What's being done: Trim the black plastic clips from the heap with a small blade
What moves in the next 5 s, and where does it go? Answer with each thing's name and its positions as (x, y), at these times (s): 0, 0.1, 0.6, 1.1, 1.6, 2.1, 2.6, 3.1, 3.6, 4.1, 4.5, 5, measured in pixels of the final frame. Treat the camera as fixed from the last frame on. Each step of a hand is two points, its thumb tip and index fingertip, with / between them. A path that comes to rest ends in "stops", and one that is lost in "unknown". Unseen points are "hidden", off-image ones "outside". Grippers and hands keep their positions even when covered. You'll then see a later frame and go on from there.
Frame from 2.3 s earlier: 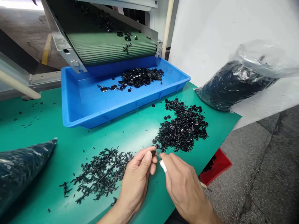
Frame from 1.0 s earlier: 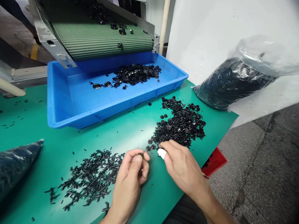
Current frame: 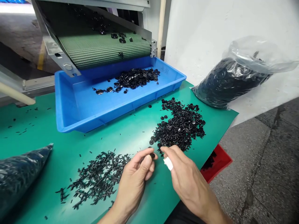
small trimming blade with pale handle: (162, 154) (162, 154) (157, 160) (157, 160) (202, 169) (158, 150) (163, 155) (158, 159) (157, 161) (162, 147) (188, 154) (156, 158)
black plastic clip: (152, 156) (152, 155) (153, 156) (153, 157) (141, 154) hidden hidden hidden hidden hidden hidden hidden
black plastic clip: hidden hidden hidden hidden hidden (155, 151) (153, 155) (153, 155) (153, 158) hidden hidden hidden
left hand: (151, 155)/(154, 151) (151, 155)/(154, 152) (153, 157)/(153, 154) (154, 159)/(154, 155) (142, 152)/(145, 152) (143, 152)/(150, 156) (151, 155)/(155, 151) (153, 157)/(155, 153) (156, 159)/(156, 156) (147, 156)/(151, 160) (141, 151)/(147, 160) (153, 156)/(154, 163)
right hand: (175, 164)/(159, 150) (175, 164)/(160, 150) (166, 164)/(156, 162) (167, 166)/(157, 169) (167, 150)/(160, 152) (165, 153)/(154, 151) (173, 164)/(155, 151) (168, 166)/(157, 158) (167, 167)/(156, 165) (172, 154)/(166, 159) (158, 144)/(153, 148) (165, 160)/(154, 166)

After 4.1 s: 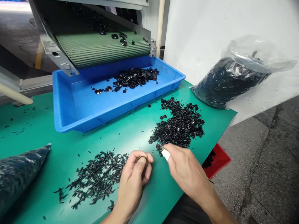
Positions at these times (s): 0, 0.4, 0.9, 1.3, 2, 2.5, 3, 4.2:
small trimming blade with pale handle: (161, 147) (187, 154) (155, 158) (161, 154) (157, 159) (157, 161) (202, 167) (159, 160)
left hand: (146, 155)/(150, 159) (140, 151)/(146, 159) (151, 155)/(153, 163) (152, 156)/(156, 151) (153, 158)/(157, 151) (155, 160)/(158, 155) (146, 153)/(148, 151) (152, 156)/(153, 153)
right hand: (171, 154)/(165, 158) (157, 144)/(152, 147) (164, 160)/(152, 165) (171, 162)/(155, 150) (165, 165)/(158, 171) (166, 167)/(158, 174) (169, 148)/(162, 148) (169, 166)/(158, 162)

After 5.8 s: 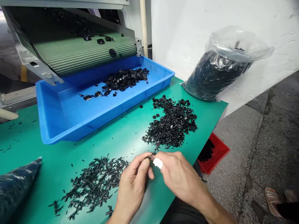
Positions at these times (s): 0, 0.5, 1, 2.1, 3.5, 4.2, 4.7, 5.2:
small trimming blade with pale handle: (152, 159) (196, 158) (151, 158) (152, 159) (186, 170) (176, 173) (178, 168) (201, 172)
left hand: (148, 159)/(152, 156) (142, 155)/(145, 154) (144, 156)/(148, 154) (148, 157)/(151, 155) (117, 148)/(124, 150) unknown
right hand: (164, 162)/(158, 170) (164, 146)/(159, 149) (159, 163)/(146, 161) (162, 166)/(154, 169) (160, 156)/(150, 158) (147, 167)/(137, 165) (149, 176)/(132, 174) (177, 159)/(166, 152)

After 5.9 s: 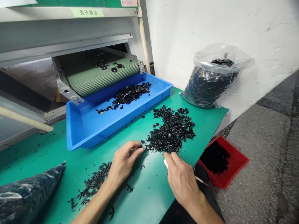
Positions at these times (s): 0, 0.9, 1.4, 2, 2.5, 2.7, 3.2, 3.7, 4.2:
small trimming blade with pale handle: (198, 179) (156, 167) (155, 168) (154, 170) (153, 169) (154, 169) (159, 157) (168, 147) (158, 153)
black plastic clip: hidden (149, 164) (149, 164) (148, 165) (148, 167) (149, 166) (142, 164) hidden hidden
black plastic clip: (143, 142) (143, 142) (143, 142) (143, 142) (143, 142) (143, 142) (143, 142) (148, 150) (155, 160)
left hand: (143, 148)/(142, 148) (150, 166)/(150, 161) (149, 167)/(148, 161) (150, 167)/(148, 164) (150, 168)/(147, 167) (151, 169)/(149, 168) (145, 163)/(145, 163) (128, 153)/(132, 153) (144, 161)/(151, 162)
right hand: (171, 161)/(164, 154) (166, 171)/(157, 166) (165, 173)/(156, 167) (164, 175)/(155, 170) (162, 175)/(154, 167) (163, 174)/(155, 169) (166, 163)/(162, 169) (143, 144)/(142, 146) (155, 162)/(149, 161)

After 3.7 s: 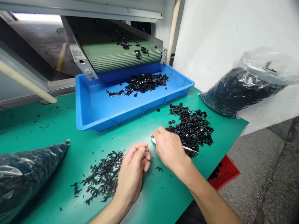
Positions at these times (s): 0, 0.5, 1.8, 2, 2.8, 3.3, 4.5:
small trimming blade with pale handle: (187, 148) (178, 153) (169, 167) (169, 165) (200, 153) (166, 154) (167, 161)
black plastic clip: (157, 146) (165, 158) (162, 162) hidden hidden hidden hidden
left hand: (145, 145)/(148, 146) (165, 159)/(168, 160) (167, 167)/(170, 164) (166, 167)/(170, 165) (156, 151)/(159, 155) (161, 156)/(163, 154) (165, 162)/(162, 159)
right hand: (160, 139)/(156, 141) (174, 162)/(167, 159) (181, 177)/(170, 176) (181, 173)/(176, 180) (169, 142)/(166, 145) (179, 166)/(164, 156) (175, 172)/(166, 161)

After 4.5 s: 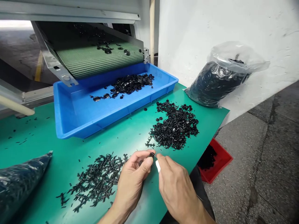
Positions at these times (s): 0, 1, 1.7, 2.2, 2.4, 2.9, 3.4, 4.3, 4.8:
small trimming blade with pale handle: (156, 157) (197, 161) (150, 150) (152, 150) (153, 151) (156, 157) (154, 157) (197, 157) (190, 150)
left hand: (152, 157)/(150, 155) (142, 149)/(145, 150) (146, 149)/(153, 152) (148, 152)/(152, 151) (149, 154)/(151, 148) (151, 155)/(151, 152) (152, 156)/(150, 154) (147, 152)/(145, 151) (141, 148)/(146, 156)
right hand: (163, 166)/(155, 157) (165, 142)/(159, 142) (158, 152)/(147, 153) (162, 156)/(146, 150) (164, 158)/(147, 151) (167, 166)/(154, 161) (164, 165)/(153, 161) (164, 139)/(159, 141) (162, 136)/(156, 137)

